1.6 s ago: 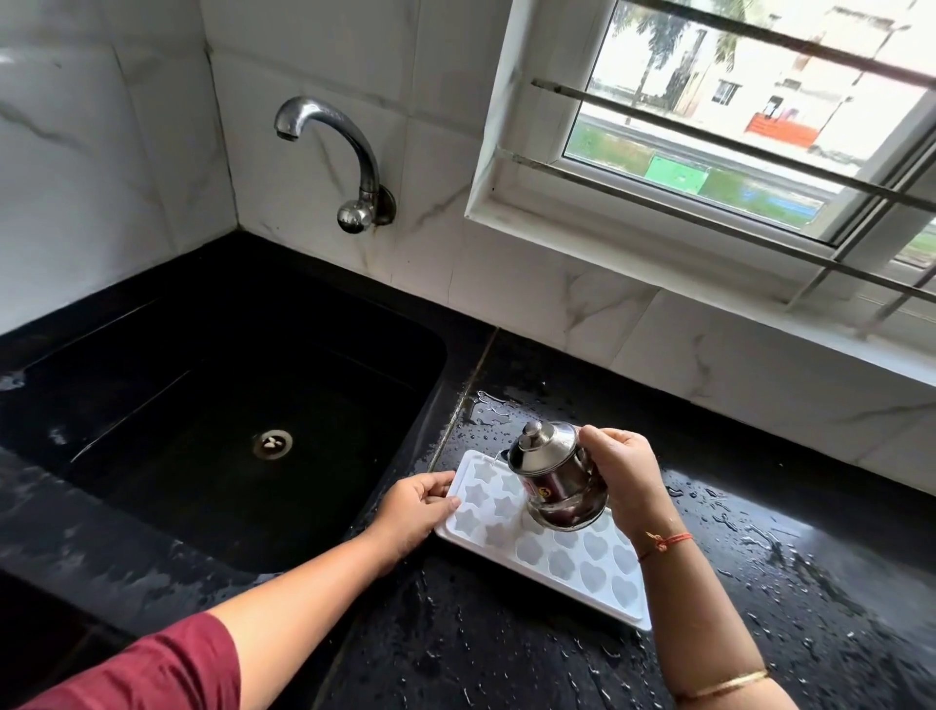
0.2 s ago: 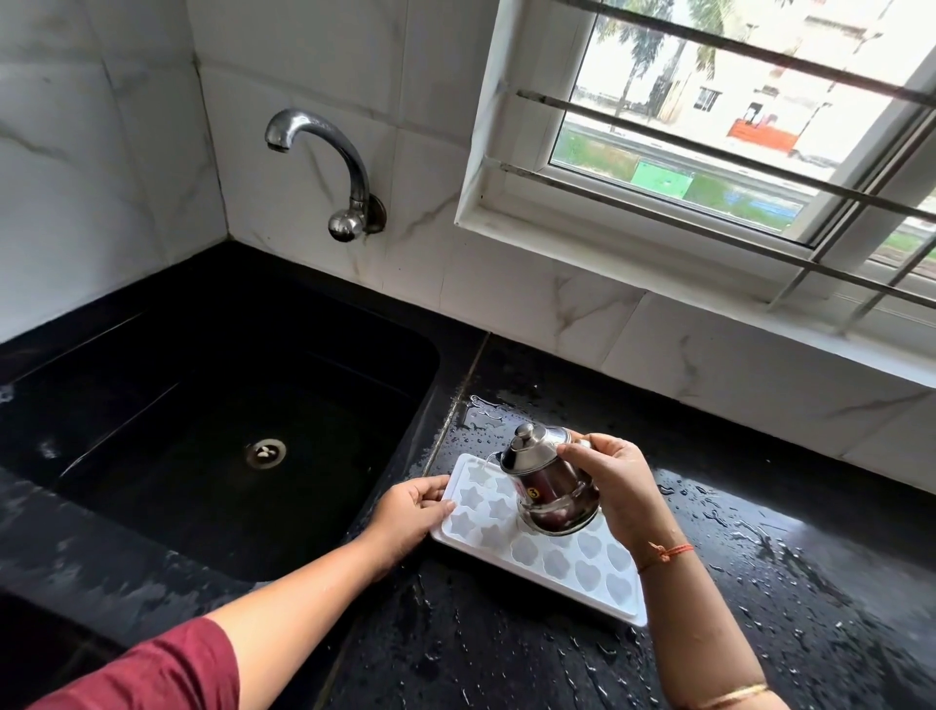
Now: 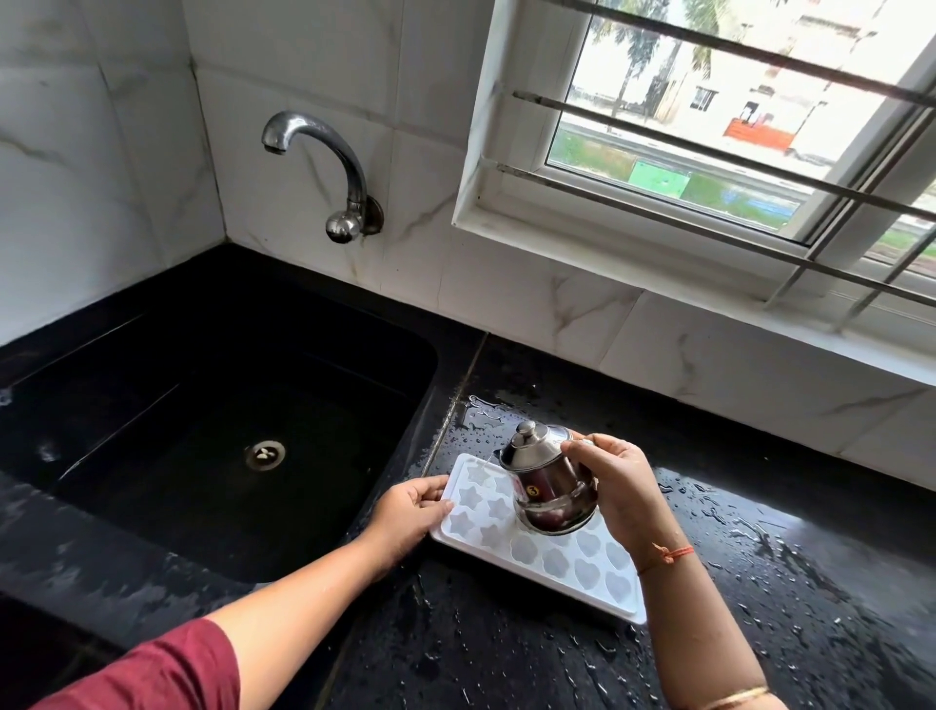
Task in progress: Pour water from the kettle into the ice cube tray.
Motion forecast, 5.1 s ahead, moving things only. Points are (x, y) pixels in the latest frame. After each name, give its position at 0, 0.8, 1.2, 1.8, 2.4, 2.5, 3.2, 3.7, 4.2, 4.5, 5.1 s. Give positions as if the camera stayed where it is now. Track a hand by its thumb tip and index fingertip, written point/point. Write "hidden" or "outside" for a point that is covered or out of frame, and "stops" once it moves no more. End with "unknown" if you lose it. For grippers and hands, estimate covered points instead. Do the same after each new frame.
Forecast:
small steel kettle with lid: (548, 479) (547, 498) (548, 500) (549, 505) (546, 523) (548, 523) (557, 532) (577, 549) (584, 552) (581, 553) (583, 531)
left hand: (445, 513)/(448, 485) (462, 541)/(450, 479) (472, 552)/(448, 479) (478, 561)/(453, 473) (478, 561)/(453, 474) (478, 561)/(453, 474) (474, 557)/(454, 471) (474, 558)/(455, 470) (474, 558)/(454, 470) (475, 557)/(454, 471) (476, 564)/(455, 473)
right hand: (555, 445)/(565, 455) (550, 465)/(543, 456) (551, 467)/(544, 458) (559, 474)/(558, 475) (546, 493)/(535, 481) (549, 492)/(538, 480) (569, 501)/(558, 488) (581, 517)/(576, 513) (586, 519)/(578, 514) (586, 514)/(594, 523) (580, 487)/(581, 485)

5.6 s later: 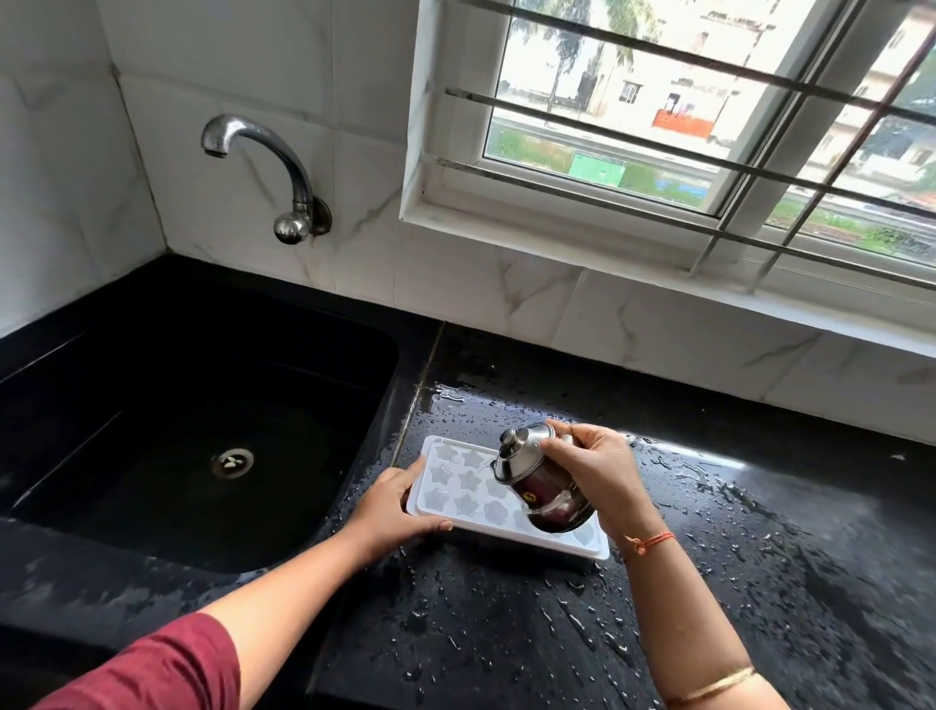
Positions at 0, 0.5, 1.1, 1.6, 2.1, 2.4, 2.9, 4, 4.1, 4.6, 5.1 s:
small steel kettle with lid: (543, 477) (546, 474) (541, 456) (539, 452) (548, 455) (562, 462) (564, 460) (574, 476) stops
right hand: (535, 441)/(535, 437) (552, 436)/(560, 448) (532, 423)/(538, 419) (529, 418)/(533, 411) (547, 422)/(554, 429) (559, 430)/(562, 431) (559, 430)/(564, 416) (574, 443)/(571, 441) (570, 445)/(568, 445) (571, 444)/(565, 429) (573, 447)/(569, 440)

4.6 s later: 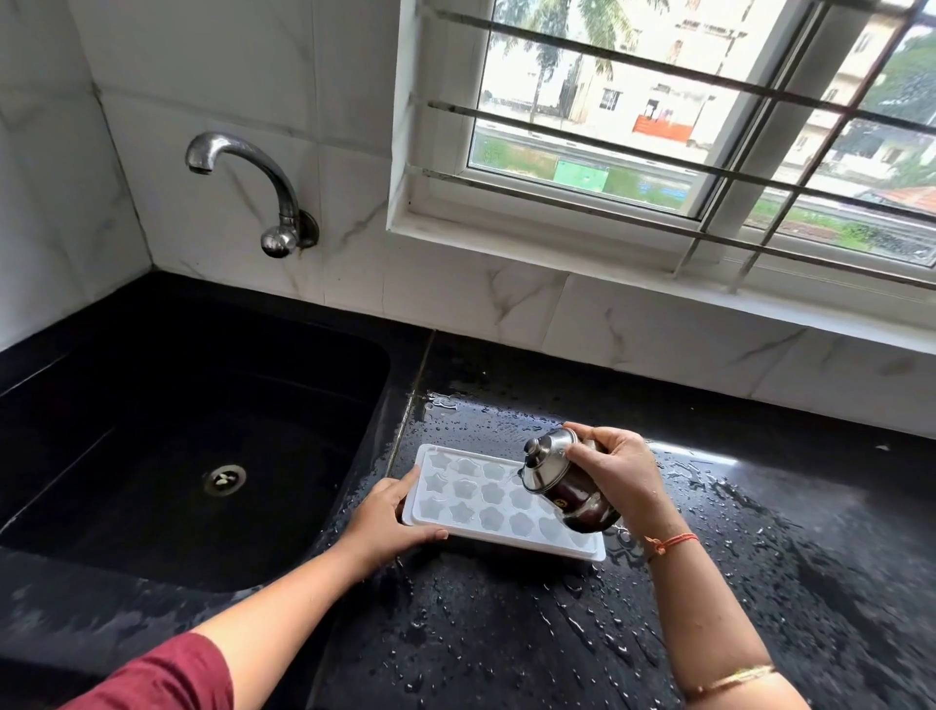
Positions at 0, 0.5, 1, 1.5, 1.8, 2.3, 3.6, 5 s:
small steel kettle with lid: (567, 480) (567, 483) (571, 495) (563, 505) (564, 506) (567, 513) (584, 533) (582, 508)
right hand: (563, 447)/(557, 432) (566, 449)/(562, 443) (571, 467)/(575, 475) (559, 476)/(551, 457) (561, 480)/(553, 456) (572, 483)/(566, 475) (587, 505)/(594, 520) (583, 476)/(584, 483)

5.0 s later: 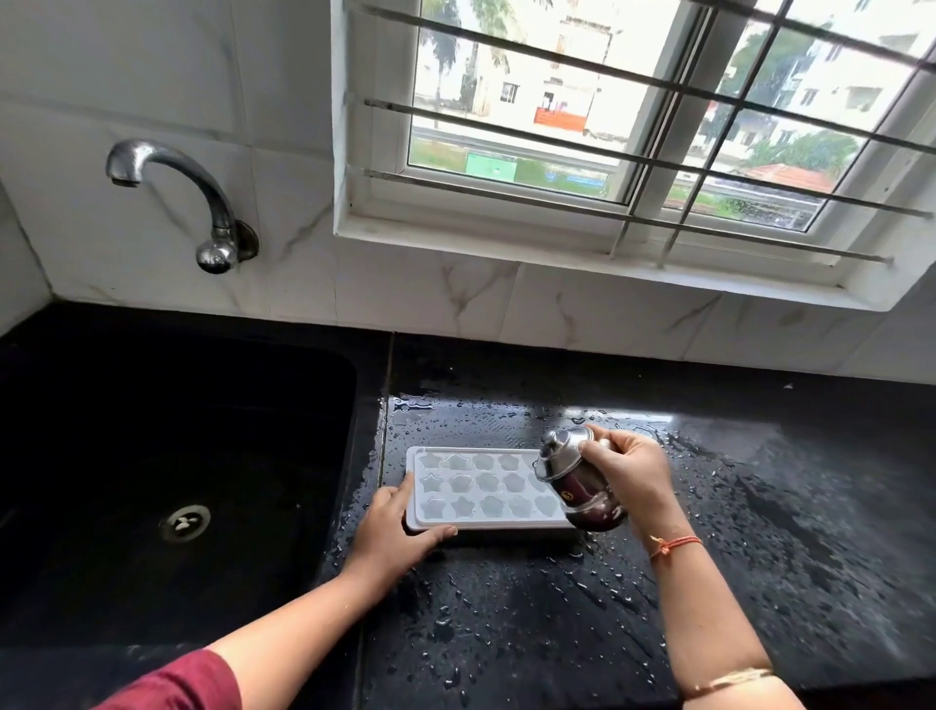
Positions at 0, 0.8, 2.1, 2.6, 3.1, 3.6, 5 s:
small steel kettle with lid: (581, 479) (584, 466) (579, 445) (577, 442) (578, 441) (597, 442) (599, 441)
right hand: (577, 449)/(579, 456) (572, 435)/(567, 414) (566, 418)/(564, 399) (566, 416)/(561, 403) (569, 413)/(566, 404) (584, 418)/(586, 393) (586, 419)/(594, 423)

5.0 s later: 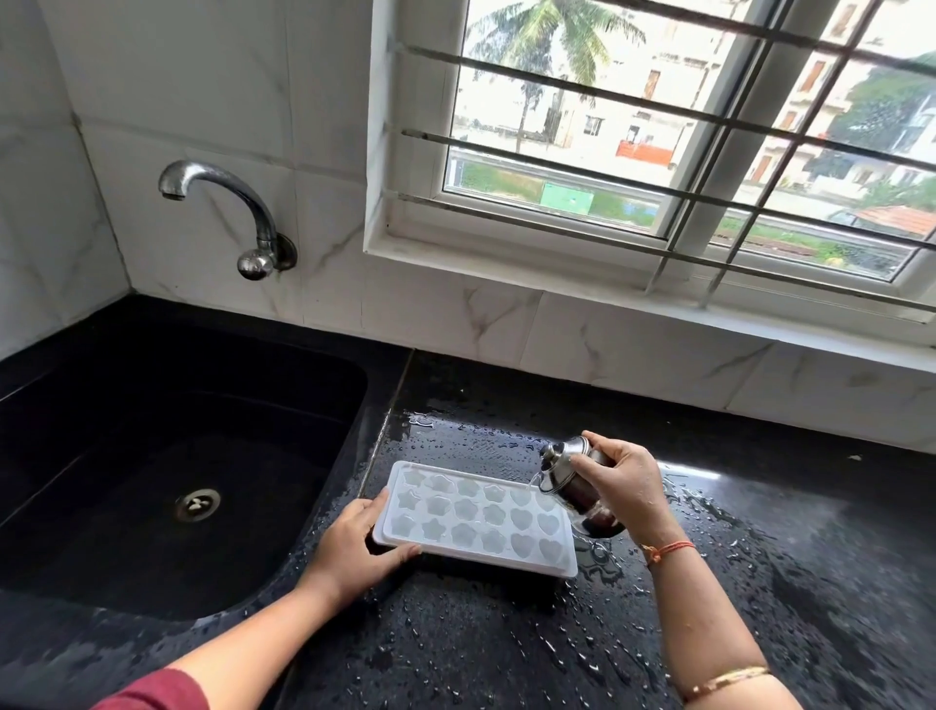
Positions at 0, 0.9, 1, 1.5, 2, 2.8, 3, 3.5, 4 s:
small steel kettle with lid: (582, 486) (582, 509) (581, 509) (579, 502) (589, 510) (581, 517) (583, 519) (588, 517) (604, 502)
right hand: (569, 460)/(581, 465) (567, 472)/(579, 479) (565, 471)/(575, 475) (564, 468)/(575, 476) (580, 478)/(584, 482) (567, 491)/(571, 498) (572, 496)/(597, 508) (580, 489)/(580, 496) (602, 469)/(602, 469)

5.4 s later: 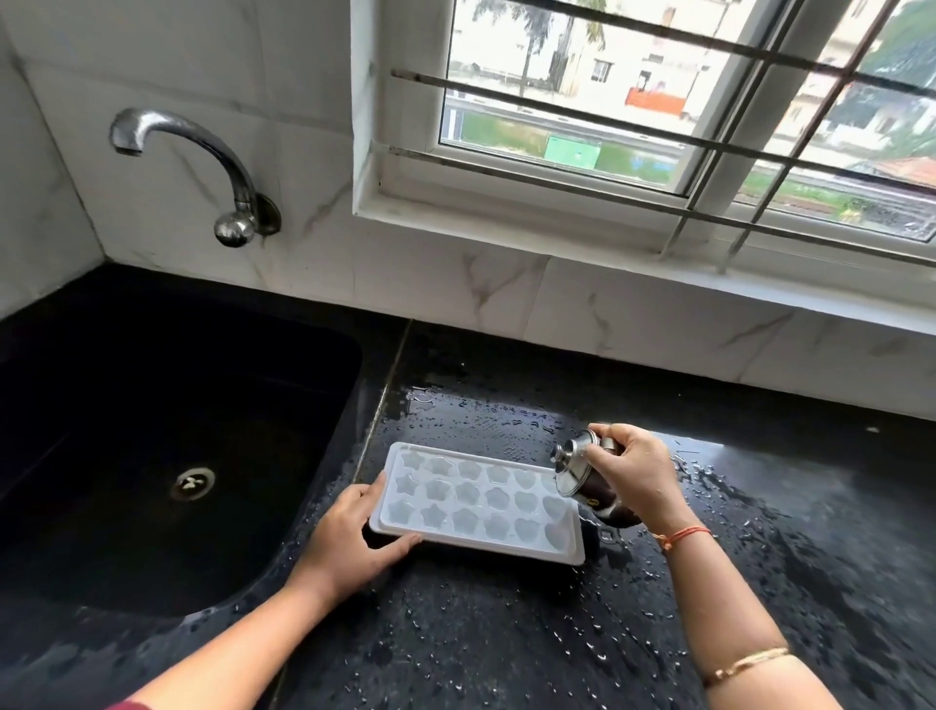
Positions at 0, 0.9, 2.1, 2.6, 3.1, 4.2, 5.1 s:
small steel kettle with lid: (597, 479) (597, 482) (607, 473) (618, 485) (608, 491) (615, 499) (616, 516)
right hand: (582, 443)/(583, 428) (585, 453)/(587, 436) (595, 442)/(596, 439) (605, 455)/(604, 447) (598, 465)/(592, 436) (602, 467)/(600, 448) (599, 486)/(591, 459)

